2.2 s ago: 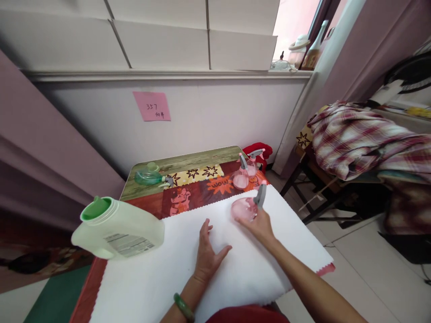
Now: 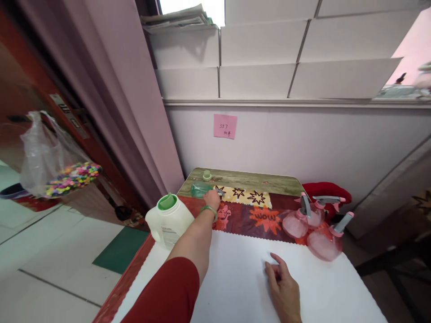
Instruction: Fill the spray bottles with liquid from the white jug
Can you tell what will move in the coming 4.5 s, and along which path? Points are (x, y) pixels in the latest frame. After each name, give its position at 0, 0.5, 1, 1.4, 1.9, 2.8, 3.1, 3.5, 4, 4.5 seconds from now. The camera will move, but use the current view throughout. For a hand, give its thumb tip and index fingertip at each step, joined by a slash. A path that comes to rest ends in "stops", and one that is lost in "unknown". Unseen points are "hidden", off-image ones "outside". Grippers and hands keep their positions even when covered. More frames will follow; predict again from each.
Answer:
green translucent bottle: (200, 190) (236, 219) (249, 272) (244, 283) (234, 302) (242, 280) (242, 275) (234, 265) (229, 255) (237, 242)
green and grey spray head with tube: (219, 192) (245, 188) (284, 227) (283, 237) (289, 250) (296, 250) (306, 246) (371, 231) (327, 271) (330, 279)
left hand: (223, 193)/(218, 189) (240, 196)/(240, 205) (236, 262)/(219, 215) (230, 283)/(248, 296) (241, 317)/(214, 264) (236, 288)/(231, 251) (223, 256)/(247, 267) (218, 260)/(231, 265) (225, 274)/(230, 252) (244, 262)/(232, 229)
right hand: (268, 265)/(271, 256) (273, 257)/(275, 248) (276, 230)/(267, 231) (274, 235)/(266, 245) (270, 250)/(259, 251) (277, 248)/(262, 245) (281, 249)/(266, 245) (353, 237)/(343, 247) (331, 275)/(335, 282) (337, 290)/(349, 276)

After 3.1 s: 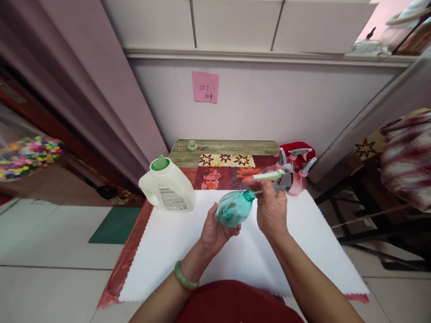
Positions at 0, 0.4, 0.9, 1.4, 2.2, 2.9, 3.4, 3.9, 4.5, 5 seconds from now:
green translucent bottle: (235, 207) (226, 207) (221, 201) (227, 193) (234, 194) (239, 194) stops
green and grey spray head with tube: (281, 177) (324, 156) (292, 202) (293, 208) stops
white jug with green spout: (167, 188) (167, 188) (167, 188) (167, 188) (167, 188) (167, 188) (167, 188) (169, 192) (173, 201) (174, 214)
left hand: (218, 200)/(237, 205) (213, 207)/(224, 209) (220, 213)/(222, 201) (234, 206)/(222, 185) (235, 207)/(227, 188) (225, 204)/(220, 186) (182, 216)/(177, 209) (156, 189)/(152, 185) (148, 183)/(145, 182) (155, 202)/(149, 199)
right hand: (264, 179)/(252, 182) (313, 158)/(306, 170) (295, 202)/(297, 207) (298, 208)/(306, 200) (228, 204)/(240, 186) (233, 205)/(250, 187) (246, 204)/(261, 190) (253, 202)/(261, 191) (250, 211)/(262, 195) (199, 217)/(207, 196)

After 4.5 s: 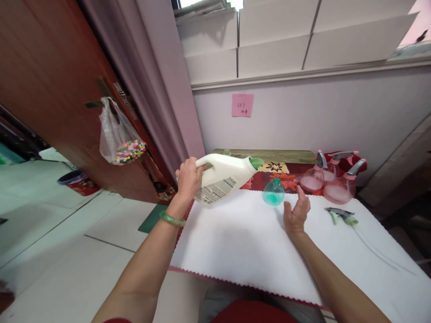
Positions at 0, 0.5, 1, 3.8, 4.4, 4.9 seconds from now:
white jug with green spout: (221, 178) (219, 191) (218, 190) (230, 164) stops
left hand: (203, 164)/(199, 165) (205, 181)/(200, 180) (198, 190)/(185, 184) (228, 172)/(217, 162) (229, 171)/(216, 157) (230, 170)/(215, 158)
right hand: (287, 202)/(299, 188) (238, 200)/(243, 186) (236, 199)/(237, 188) (261, 179)/(256, 179) stops

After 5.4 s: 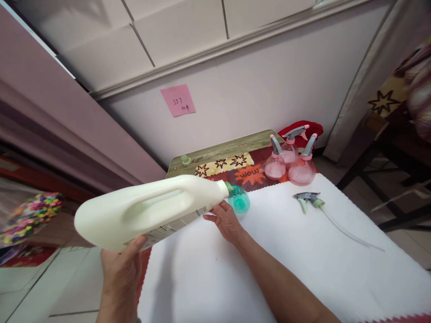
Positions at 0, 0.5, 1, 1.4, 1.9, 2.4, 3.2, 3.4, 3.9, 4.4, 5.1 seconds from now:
left hand: (151, 227)/(128, 207) (151, 228)/(133, 211) (150, 229)/(132, 211) (149, 229)/(132, 212) (149, 229)/(133, 213) (150, 230)/(133, 214) (149, 230)/(131, 214) (150, 229)/(132, 213) (150, 229)/(131, 214) (150, 229)/(132, 214) (150, 230)/(134, 220)

